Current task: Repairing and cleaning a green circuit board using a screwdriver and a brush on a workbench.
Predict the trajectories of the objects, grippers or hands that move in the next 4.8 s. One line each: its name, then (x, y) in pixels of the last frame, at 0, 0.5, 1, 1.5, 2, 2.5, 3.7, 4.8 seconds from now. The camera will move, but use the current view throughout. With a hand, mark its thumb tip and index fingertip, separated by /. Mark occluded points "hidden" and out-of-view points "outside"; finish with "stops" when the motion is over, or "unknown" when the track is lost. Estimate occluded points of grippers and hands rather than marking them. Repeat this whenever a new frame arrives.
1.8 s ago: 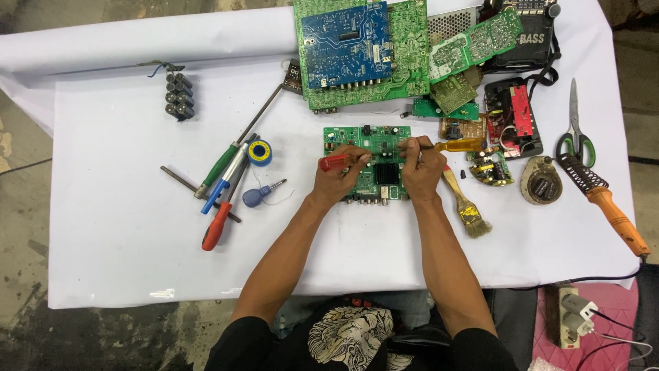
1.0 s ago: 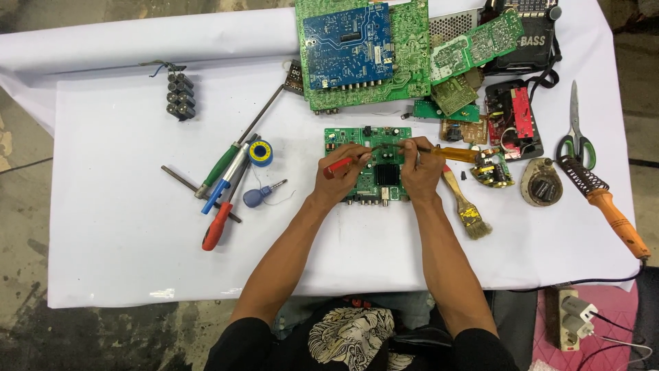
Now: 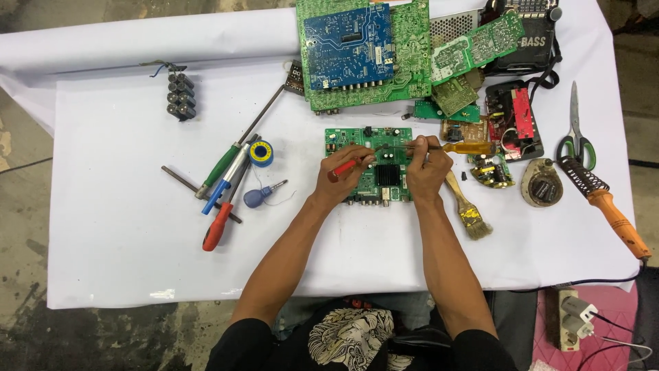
amber-handled screwdriver: (453, 147) (455, 150) (456, 145) (457, 144) (456, 144) (452, 155) (438, 156) (442, 156)
right hand: (421, 138)/(408, 148) (425, 137)/(410, 146) (425, 136)/(408, 147) (424, 136)/(409, 148) (424, 136)/(410, 147) (414, 138)/(401, 146) (403, 140)/(398, 142) (405, 139)/(397, 143)

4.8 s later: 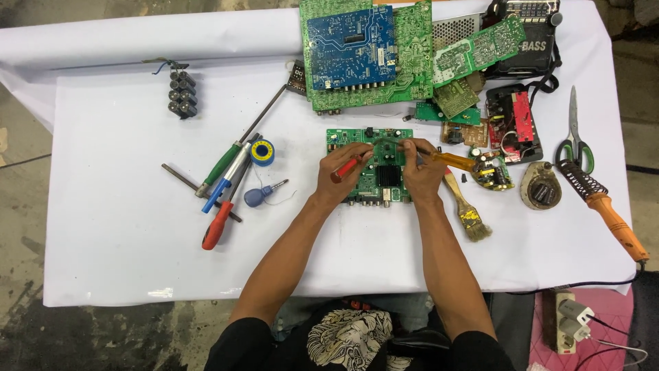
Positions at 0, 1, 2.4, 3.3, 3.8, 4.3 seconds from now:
translucent red-handled screwdriver: (351, 164) (349, 163) (323, 157) (331, 158) (335, 159) (337, 161)
amber-handled screwdriver: (443, 158) (444, 158) (414, 165) (418, 163) (412, 166) (411, 166)
left hand: (372, 155)/(375, 150) (371, 152)/(374, 147) (347, 148)/(349, 145) (353, 149)/(354, 153) stops
right hand: (406, 140)/(398, 145) (407, 141)/(399, 147) (380, 148)/(376, 150) (383, 149)/(378, 152) (379, 147)/(374, 146) (378, 147)/(374, 146)

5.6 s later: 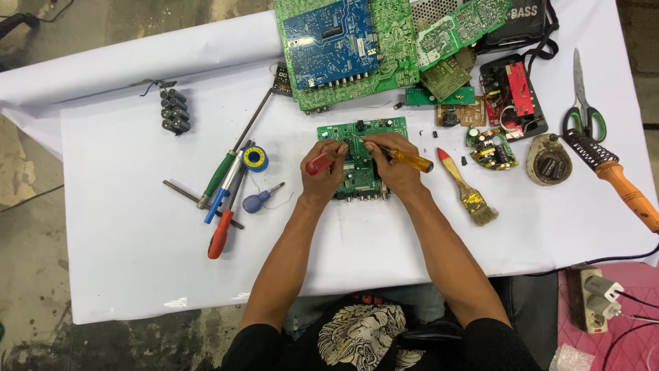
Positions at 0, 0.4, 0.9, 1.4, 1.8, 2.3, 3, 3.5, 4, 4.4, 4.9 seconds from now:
translucent red-handled screwdriver: (323, 160) (324, 162) (317, 161) (321, 160) (323, 162) (324, 165) (315, 166) (318, 163) (299, 159) (307, 162) (307, 157)
amber-handled screwdriver: (403, 157) (406, 154) (407, 151) (407, 154) (408, 154) (412, 155) (410, 152) (413, 152) (415, 154) (394, 146) (389, 149)
left hand: (344, 146)/(343, 148) (344, 147)/(343, 149) (338, 143)/(338, 143) (341, 143)/(341, 143) (343, 145)/(341, 148) (346, 148)/(343, 153) (339, 147)/(340, 152) (340, 146)/(339, 148) (319, 147)/(320, 163) (324, 144)/(323, 156) (320, 144)/(321, 154)
right hand: (368, 139)/(363, 139) (370, 139)/(365, 141) (372, 141)/(368, 144) (372, 140)/(367, 143) (371, 141)/(368, 144) (373, 138)/(367, 139) (371, 142)/(368, 146) (373, 141)/(368, 145) (375, 142)/(366, 145) (355, 136)/(349, 140) (352, 140)/(348, 142)

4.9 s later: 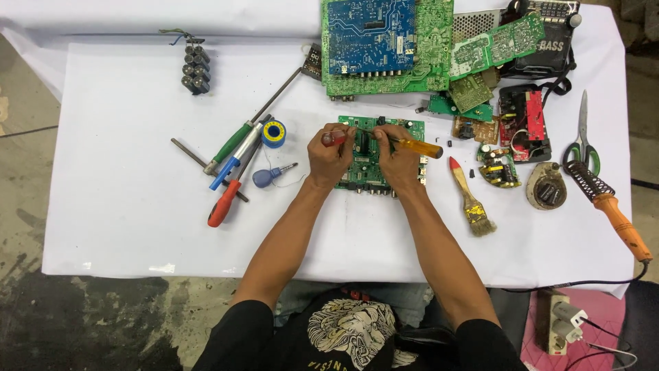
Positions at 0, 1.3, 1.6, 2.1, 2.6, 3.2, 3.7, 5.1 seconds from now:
translucent red-handled screwdriver: (337, 138) (332, 136) (332, 136) (330, 134) (329, 136) (328, 138) (326, 132) (320, 130)
left hand: (353, 127)/(351, 138) (352, 125)/(349, 135) (351, 123)/(349, 133) (350, 123)/(348, 131) (349, 123)/(349, 126) (348, 123)/(349, 128) (347, 123)/(347, 128) (343, 118)/(344, 125)

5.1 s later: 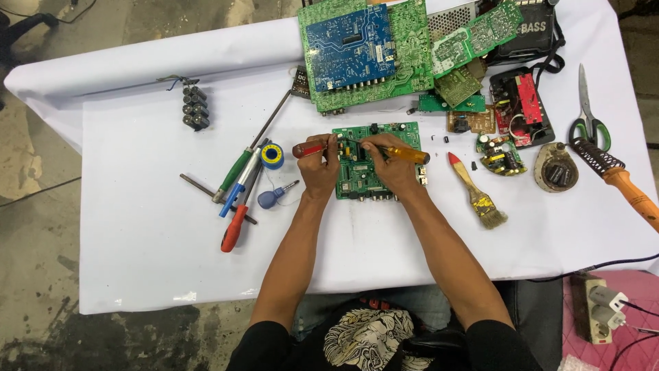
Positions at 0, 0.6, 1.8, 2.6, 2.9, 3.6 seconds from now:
translucent red-handled screwdriver: (313, 148) (315, 148) (319, 148) (317, 144) (314, 144) (329, 146)
amber-handled screwdriver: (398, 153) (399, 153) (405, 152) (407, 152) (409, 151) (416, 177)
left hand: (333, 134)/(335, 140) (335, 134)/(336, 139) (339, 135)/(341, 140) (336, 136)/(337, 143) (333, 138)/(334, 145) (350, 158)/(347, 154)
right hand: (366, 139)/(360, 141) (366, 140)/(362, 142) (369, 142)/(366, 143) (370, 142)/(366, 147) (370, 142)/(366, 147) (378, 168)/(375, 170)

